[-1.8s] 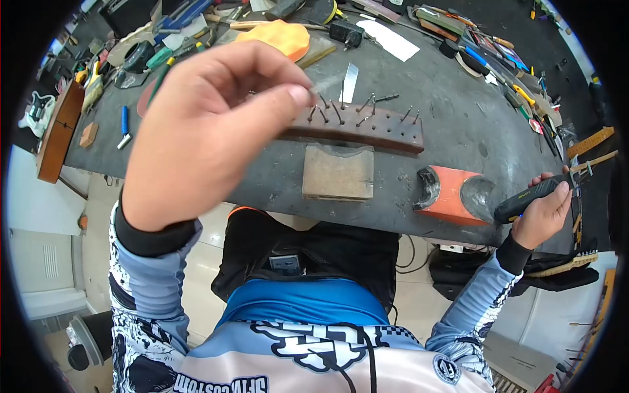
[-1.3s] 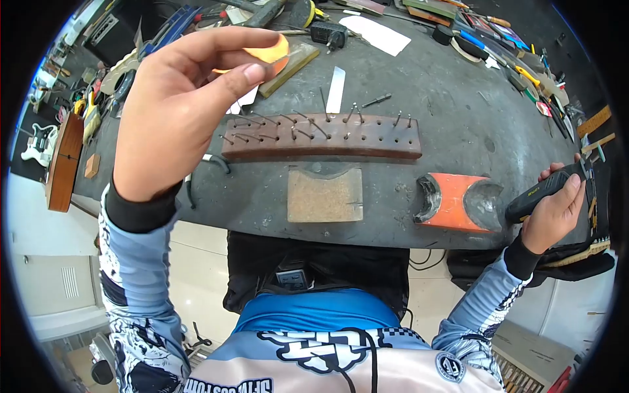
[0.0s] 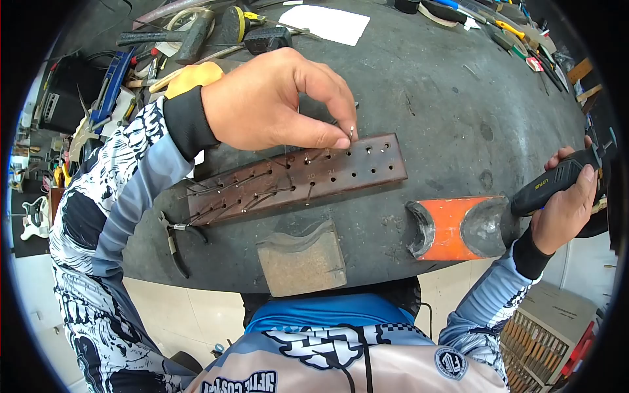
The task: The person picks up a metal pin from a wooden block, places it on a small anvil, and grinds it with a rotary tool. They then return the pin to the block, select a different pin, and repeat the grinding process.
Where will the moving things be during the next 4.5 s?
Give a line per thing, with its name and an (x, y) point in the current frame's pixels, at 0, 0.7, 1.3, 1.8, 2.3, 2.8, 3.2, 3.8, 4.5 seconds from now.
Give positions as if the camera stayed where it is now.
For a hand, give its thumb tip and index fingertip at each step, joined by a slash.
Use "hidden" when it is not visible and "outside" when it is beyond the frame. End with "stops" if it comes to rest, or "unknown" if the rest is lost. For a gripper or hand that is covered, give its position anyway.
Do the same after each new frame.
thin metal pin: (369, 149) (376, 151) (311, 300) (303, 296) (271, 283) (301, 281) (314, 286) (324, 285) (331, 283)
black rotary tool with grinding wheel: (554, 182) (556, 184) (554, 195) (554, 194) (550, 184) (552, 185) (551, 190) (464, 258) (448, 251)
left hand: (337, 147)/(343, 139) (355, 159)/(356, 141) (288, 301)/(273, 295) (266, 301)/(266, 308) (241, 310)/(220, 301) (266, 301)/(250, 296) (262, 308)/(281, 292) (270, 305)/(291, 291) (263, 303)/(284, 286)
right hand: (586, 166)/(580, 136) (587, 169)/(580, 137) (580, 173)/(570, 153) (571, 164)/(562, 146) (568, 161)/(568, 131) (571, 161)/(570, 131) (572, 165)/(569, 133) (466, 264)/(453, 227) (450, 257)/(431, 222)

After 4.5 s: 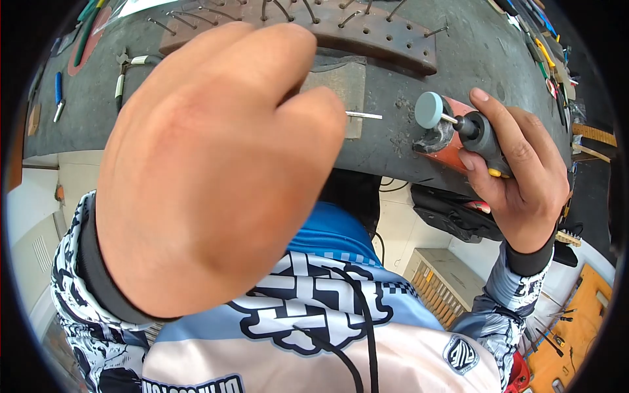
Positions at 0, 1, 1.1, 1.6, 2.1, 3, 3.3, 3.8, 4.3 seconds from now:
thin metal pin: (362, 115) (368, 126) (367, 125) (370, 128) hidden hidden hidden hidden hidden
black rotary tool with grinding wheel: (482, 140) (481, 144) (482, 141) (470, 138) (469, 136) (459, 139) (456, 140) stops
left hand: (241, 127)/(292, 97) (255, 122)/(321, 99) (265, 129)/(329, 106) (260, 124)/(326, 97) unknown
right hand: (474, 154)/(480, 97) (465, 173)/(480, 101) (461, 178)/(477, 98) (459, 179)/(466, 96) (457, 175)/(465, 98) (455, 178)/(456, 105) (450, 177)/(451, 104) stops

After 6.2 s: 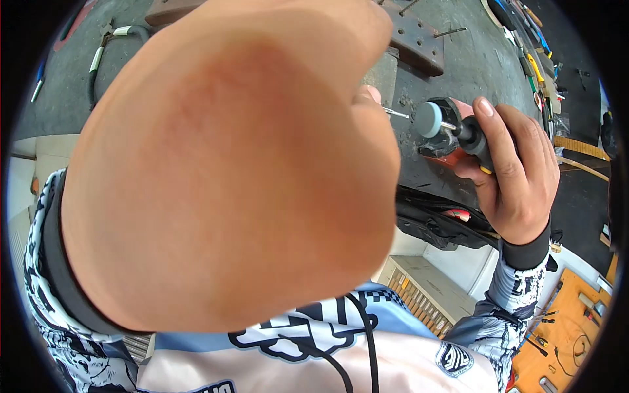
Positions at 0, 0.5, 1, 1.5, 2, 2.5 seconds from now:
left hand: (300, 107)/(337, 86) (310, 122)/(358, 101) unknown

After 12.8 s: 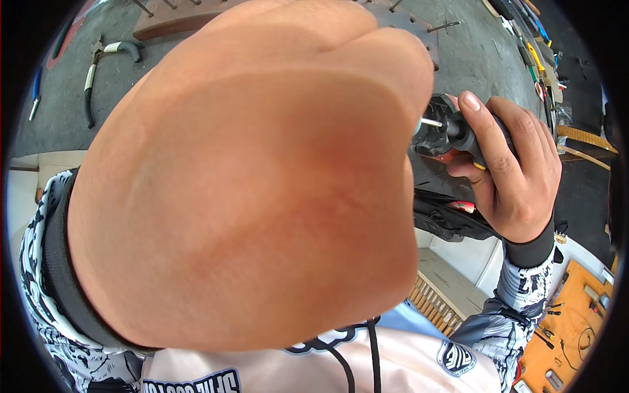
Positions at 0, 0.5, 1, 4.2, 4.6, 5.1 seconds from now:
thin metal pin: hidden hidden hidden hidden (401, 106) (445, 120)
black rotary tool with grinding wheel: (464, 135) (465, 135) (469, 136) (477, 136) (491, 133) (499, 139)
right hand: (458, 165)/(463, 96) (459, 168)/(465, 96) (462, 168)/(471, 97) (467, 169)/(479, 96) (475, 168)/(492, 89) (494, 152)/(498, 97)

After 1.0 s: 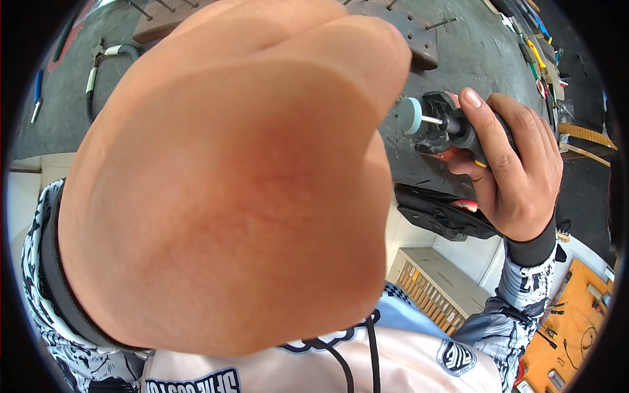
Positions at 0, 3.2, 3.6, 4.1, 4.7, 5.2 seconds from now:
thin metal pin: hidden hidden (389, 103) (433, 116) (466, 101) (495, 89)
black rotary tool with grinding wheel: (465, 133) (472, 132) (486, 129) (494, 134) (495, 134) (530, 122)
left hand: (306, 130)/(347, 101) (325, 126)/(358, 104) (299, 130)/(354, 94) (325, 125)/(386, 91) (323, 94)/(393, 86) outside/(470, 52)
right hand: (459, 165)/(465, 93) (464, 165)/(473, 92) (471, 165)/(486, 84) (490, 148)/(492, 92) (496, 149)/(498, 100) (524, 132)/(535, 86)

